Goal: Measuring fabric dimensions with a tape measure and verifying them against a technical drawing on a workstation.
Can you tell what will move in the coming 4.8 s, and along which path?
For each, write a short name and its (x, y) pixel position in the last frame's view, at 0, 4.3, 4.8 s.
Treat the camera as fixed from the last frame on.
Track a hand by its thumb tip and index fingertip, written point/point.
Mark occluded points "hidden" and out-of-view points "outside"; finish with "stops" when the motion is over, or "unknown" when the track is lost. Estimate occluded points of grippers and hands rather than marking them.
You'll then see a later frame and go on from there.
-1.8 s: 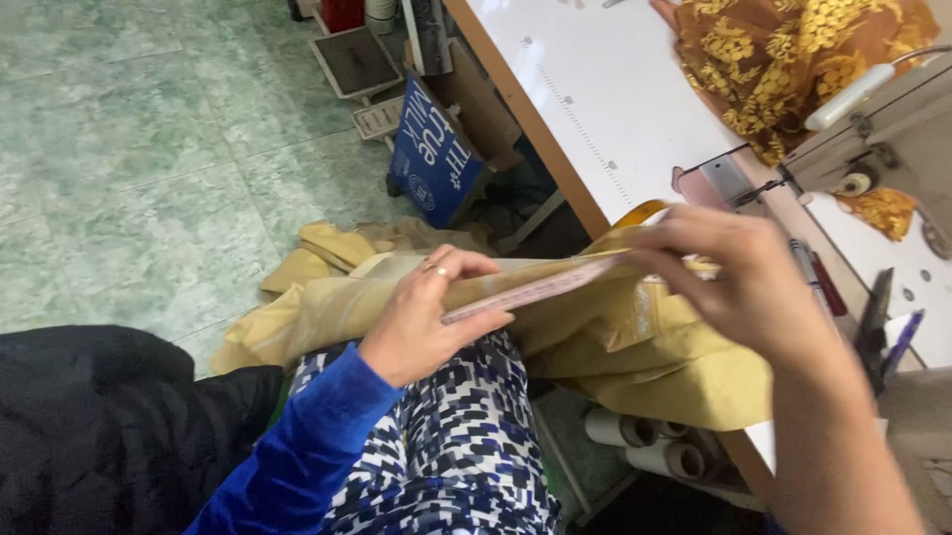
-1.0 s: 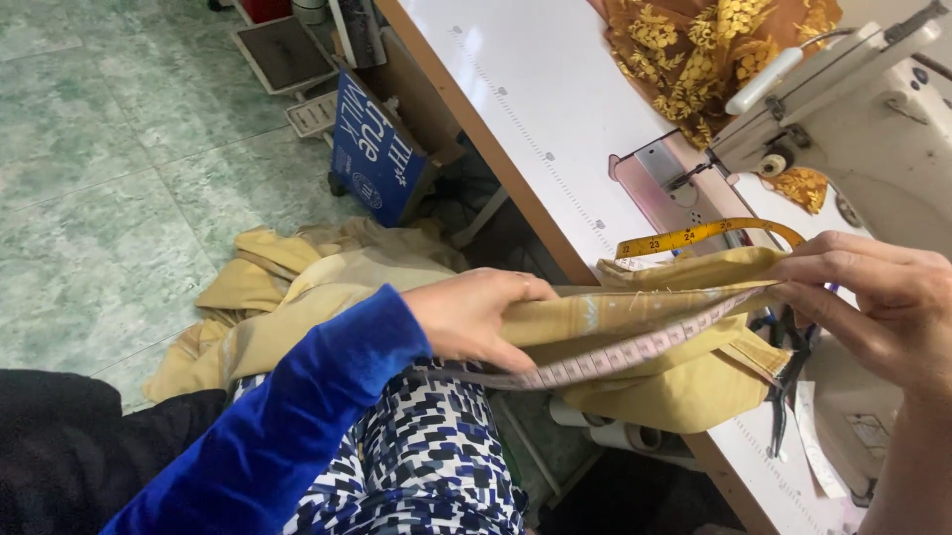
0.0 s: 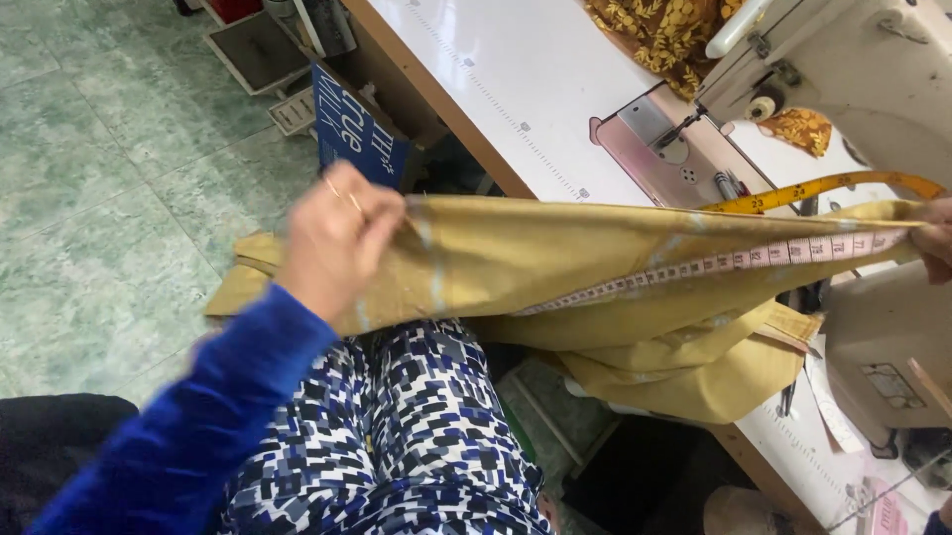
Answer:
yellow fabric: (521, 267) (509, 318) (527, 313)
pink and yellow tape measure: (744, 260) (612, 294) (639, 292)
left hand: (400, 210)/(398, 209) (370, 313)/(354, 302) (365, 305)/(333, 285)

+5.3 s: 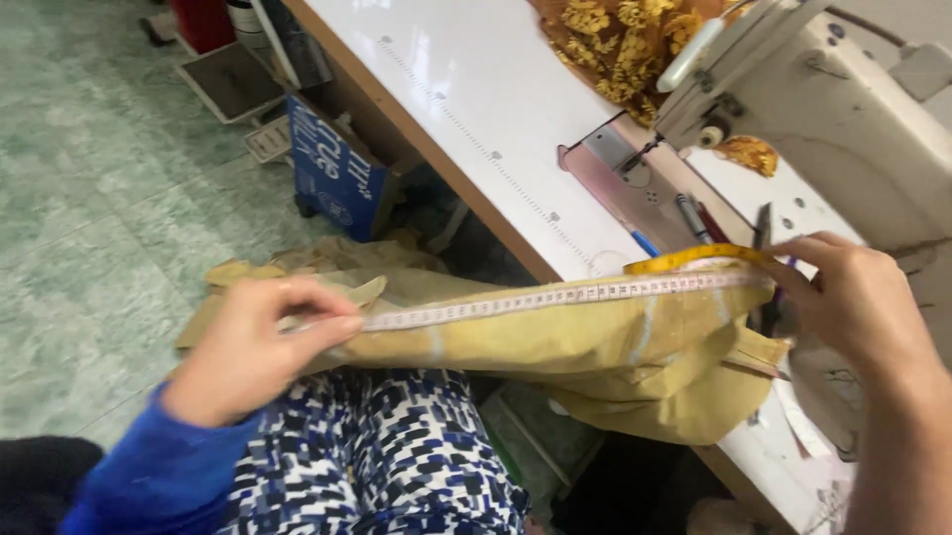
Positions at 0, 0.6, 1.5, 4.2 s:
yellow fabric: (513, 330) (282, 330) (453, 406) (408, 356)
pink and yellow tape measure: (580, 294) (611, 278) (524, 386) (510, 306)
left hand: (361, 326)/(359, 323) (435, 343)/(430, 337) (462, 409)/(445, 398) (224, 306)/(223, 301)
right hand: (767, 270)/(767, 258) (439, 351)/(440, 358) (606, 386)/(594, 384) (741, 306)/(735, 312)

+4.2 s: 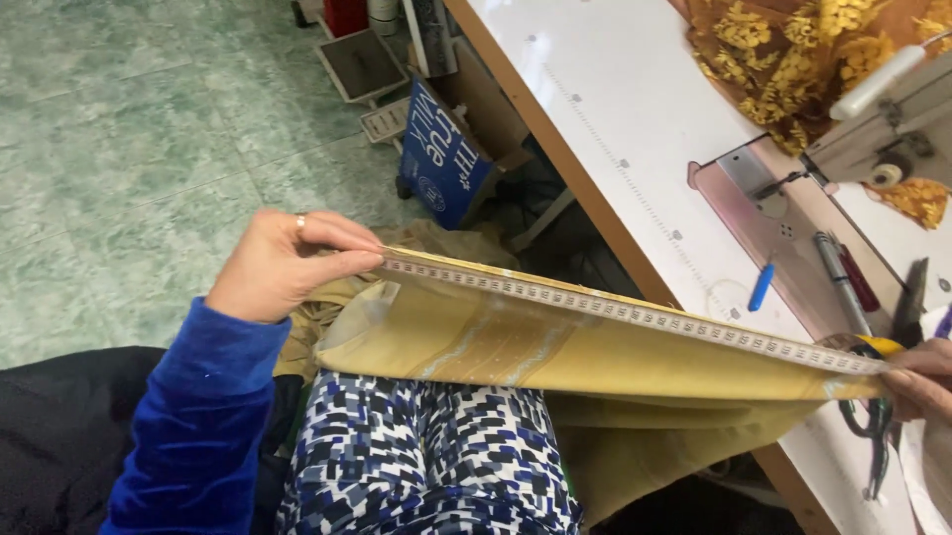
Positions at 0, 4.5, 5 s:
yellow fabric: (513, 342) (556, 349) (545, 308)
pink and yellow tape measure: (625, 314) (665, 396) (640, 415)
left hand: (376, 262)/(375, 257) (433, 209)/(454, 195) (630, 400)/(643, 398)
right hand: (884, 364)/(873, 369) (783, 394)/(791, 430) (655, 319)/(663, 335)

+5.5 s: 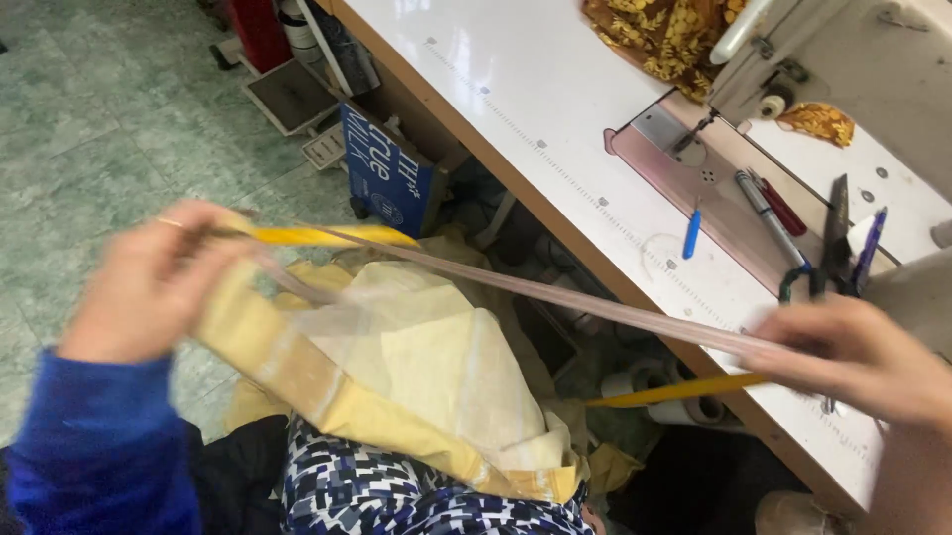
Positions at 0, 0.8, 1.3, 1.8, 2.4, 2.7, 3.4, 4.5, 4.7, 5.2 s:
yellow fabric: (409, 364) (388, 307) (427, 405) (393, 383) (368, 307) (384, 305) (412, 376) (361, 305) stops
pink and yellow tape measure: (513, 285) (546, 383) (534, 332) (433, 332) (463, 309) (503, 302) (519, 301) (392, 366) (402, 361) (409, 355)
left hand: (247, 247)/(254, 250) (514, 363)/(507, 367) (468, 349)/(468, 363) (359, 310)/(366, 305) (442, 365)/(444, 350) (433, 374)/(437, 364) (397, 337)/(394, 339) (369, 355)/(375, 350) (379, 350)/(379, 353) (388, 347)/(388, 350)
right hand: (747, 362)/(748, 385) (541, 331)/(542, 342) (606, 347)/(592, 344) unknown

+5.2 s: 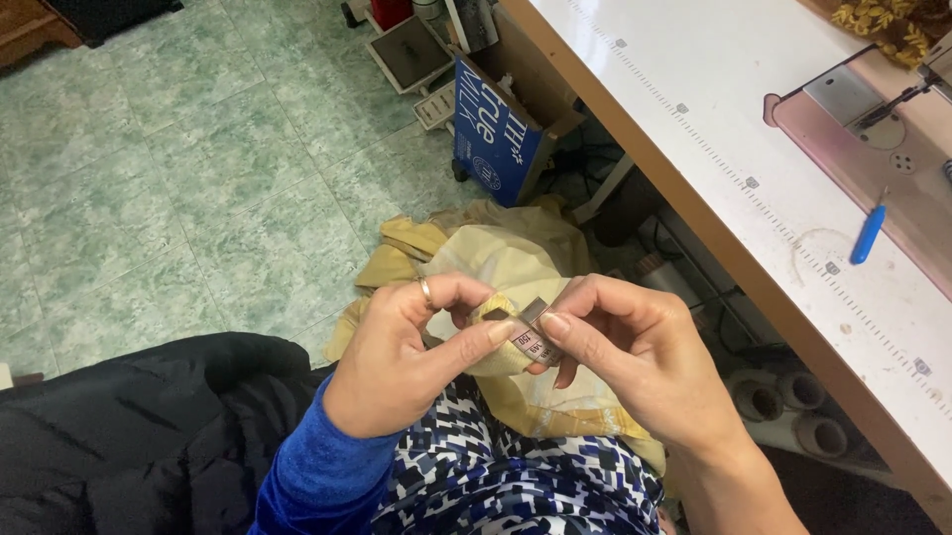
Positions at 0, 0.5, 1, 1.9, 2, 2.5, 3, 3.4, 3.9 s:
right hand: (546, 323)/(545, 347) (546, 321)/(548, 348) (541, 319)/(542, 342) (547, 304)/(539, 345) stops

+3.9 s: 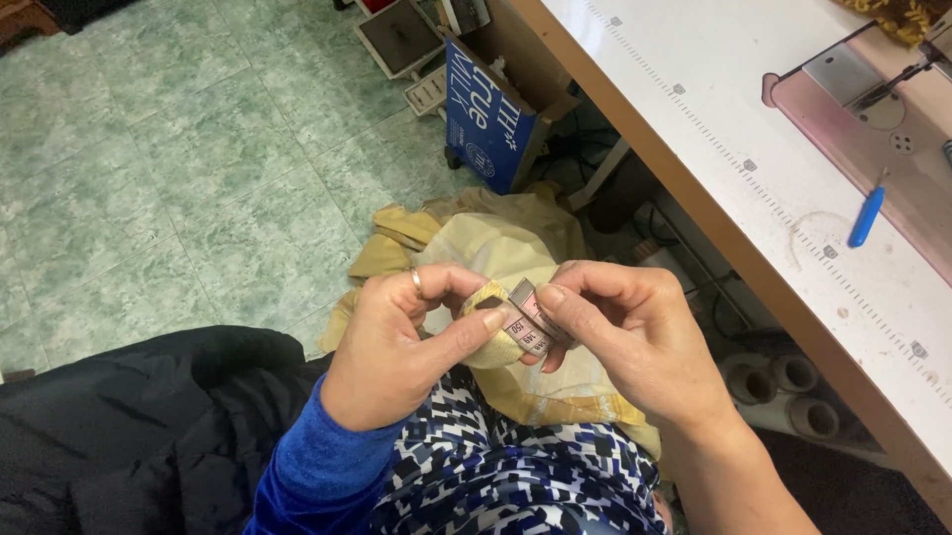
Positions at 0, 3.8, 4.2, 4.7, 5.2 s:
yellow fabric: (488, 262) (558, 292) (487, 276) (481, 280) (493, 264)
pink and yellow tape measure: (528, 324) (593, 368) (575, 367) (580, 365) (595, 363)
paper sheet with technical drawing: hidden (677, 121) (635, 129) (620, 129) (674, 36)
left hand: (506, 314)/(507, 312) (575, 379)/(592, 386) (571, 377)/(575, 368) (575, 378)/(574, 374) (567, 363)/(571, 356)
right hand: (539, 297)/(535, 326) (747, 195)/(732, 174) (687, 270)/(693, 197) (742, 264)/(699, 212) (854, 57)/(854, 10)

